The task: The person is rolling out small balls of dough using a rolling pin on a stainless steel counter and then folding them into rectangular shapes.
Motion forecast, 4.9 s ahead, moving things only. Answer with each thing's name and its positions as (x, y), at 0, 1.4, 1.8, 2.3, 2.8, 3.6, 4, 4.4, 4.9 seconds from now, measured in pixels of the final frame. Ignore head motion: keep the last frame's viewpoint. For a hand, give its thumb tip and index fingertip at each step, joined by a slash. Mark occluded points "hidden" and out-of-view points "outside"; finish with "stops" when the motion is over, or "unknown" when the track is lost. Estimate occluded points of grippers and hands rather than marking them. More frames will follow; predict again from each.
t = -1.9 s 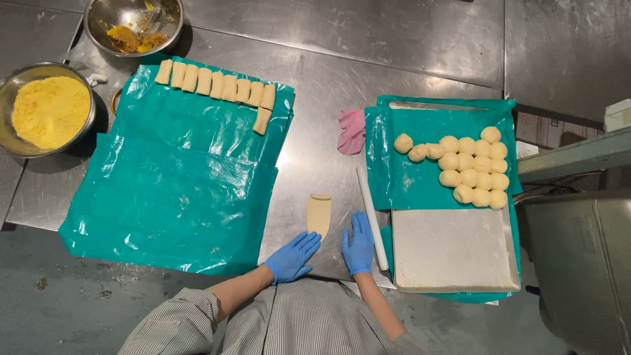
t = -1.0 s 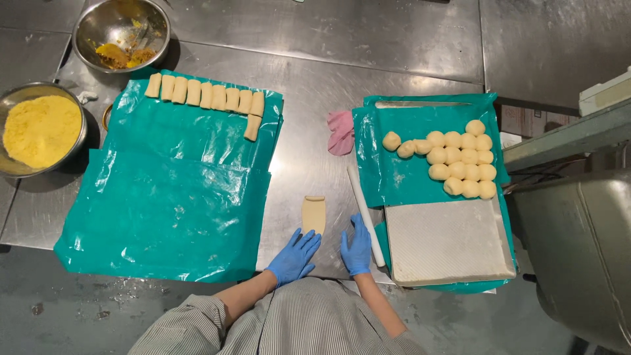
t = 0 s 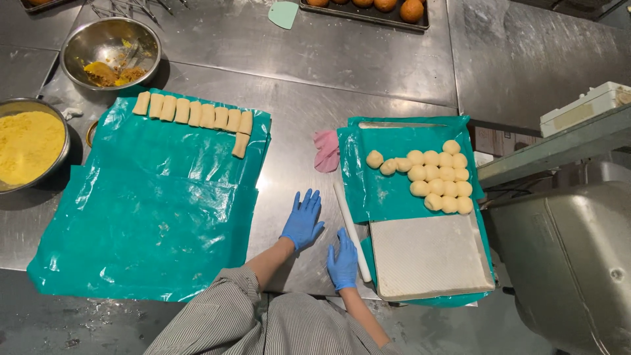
flattened, folded dough piece: hidden hidden (304, 219) (303, 229) (298, 231) (302, 218) (291, 210) (266, 197) (235, 143)
left hand: (324, 228)/(318, 201) (314, 237)/(306, 213) (301, 253)/(303, 231) (295, 248)/(294, 226) (294, 235)/(290, 217) (301, 218)/(304, 211) (288, 207)/(289, 199) (263, 194)/(264, 188) (237, 139)/(237, 137)
right hand: (331, 247)/(342, 230) (329, 247)/(340, 230) (319, 243)/(320, 226) (310, 237)/(311, 224) (302, 234)/(303, 220) (316, 220)/(315, 201) (298, 211)/(302, 195) (272, 203)/(276, 186) (252, 158)/(263, 144)

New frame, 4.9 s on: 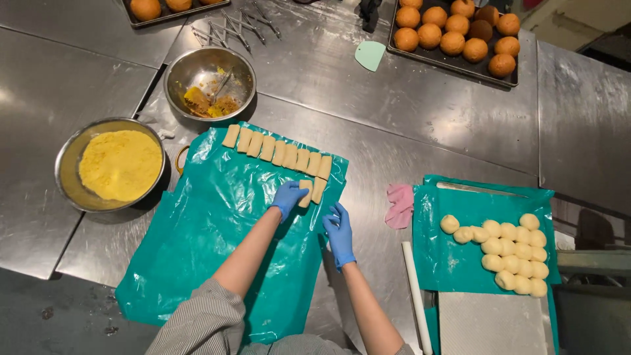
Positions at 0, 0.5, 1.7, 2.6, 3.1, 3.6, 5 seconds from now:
flattened, folded dough piece: (305, 193) (304, 188) (294, 184) stops
pale dough ball: (491, 229) (491, 229) (491, 229) (532, 221) (364, 284) hidden (360, 267)
white rolling pin: (417, 298) (417, 298) (417, 298) (417, 298) (417, 298) (408, 297) (358, 251)
left hand: (308, 191)/(306, 185) (307, 185)/(302, 180) (370, 275)/(365, 274) (372, 269)/(368, 265) (357, 279)/(357, 274) (374, 293)/(370, 274) (365, 215)/(363, 194)
right hand: (324, 219)/(335, 204) (362, 288)/(368, 279) (521, 242)/(530, 236) (545, 225)/(552, 220) (369, 296)/(378, 275) (396, 306)/(410, 291) (375, 256)/(374, 243)

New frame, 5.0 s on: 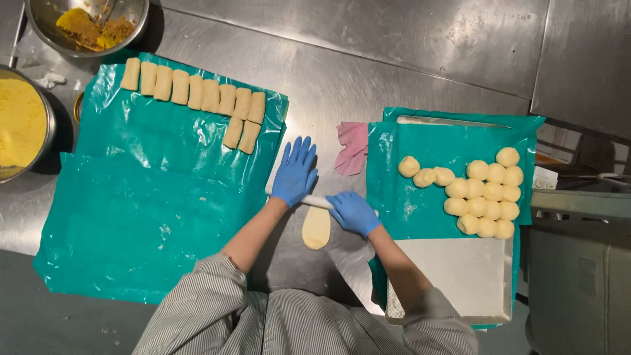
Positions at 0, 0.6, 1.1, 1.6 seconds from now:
pale dough ball: (317, 223) (322, 231) (323, 249) (325, 260)
white rolling pin: (320, 202) (324, 234) (320, 267) (372, 252)
left hand: (315, 169)/(311, 143) (311, 214)/(300, 187) (306, 277)/(296, 250) (336, 232)/(333, 208)
right hand: (330, 212)/(328, 198) (340, 223)/(351, 202) (330, 285)/(341, 263) (368, 289)/(379, 281)

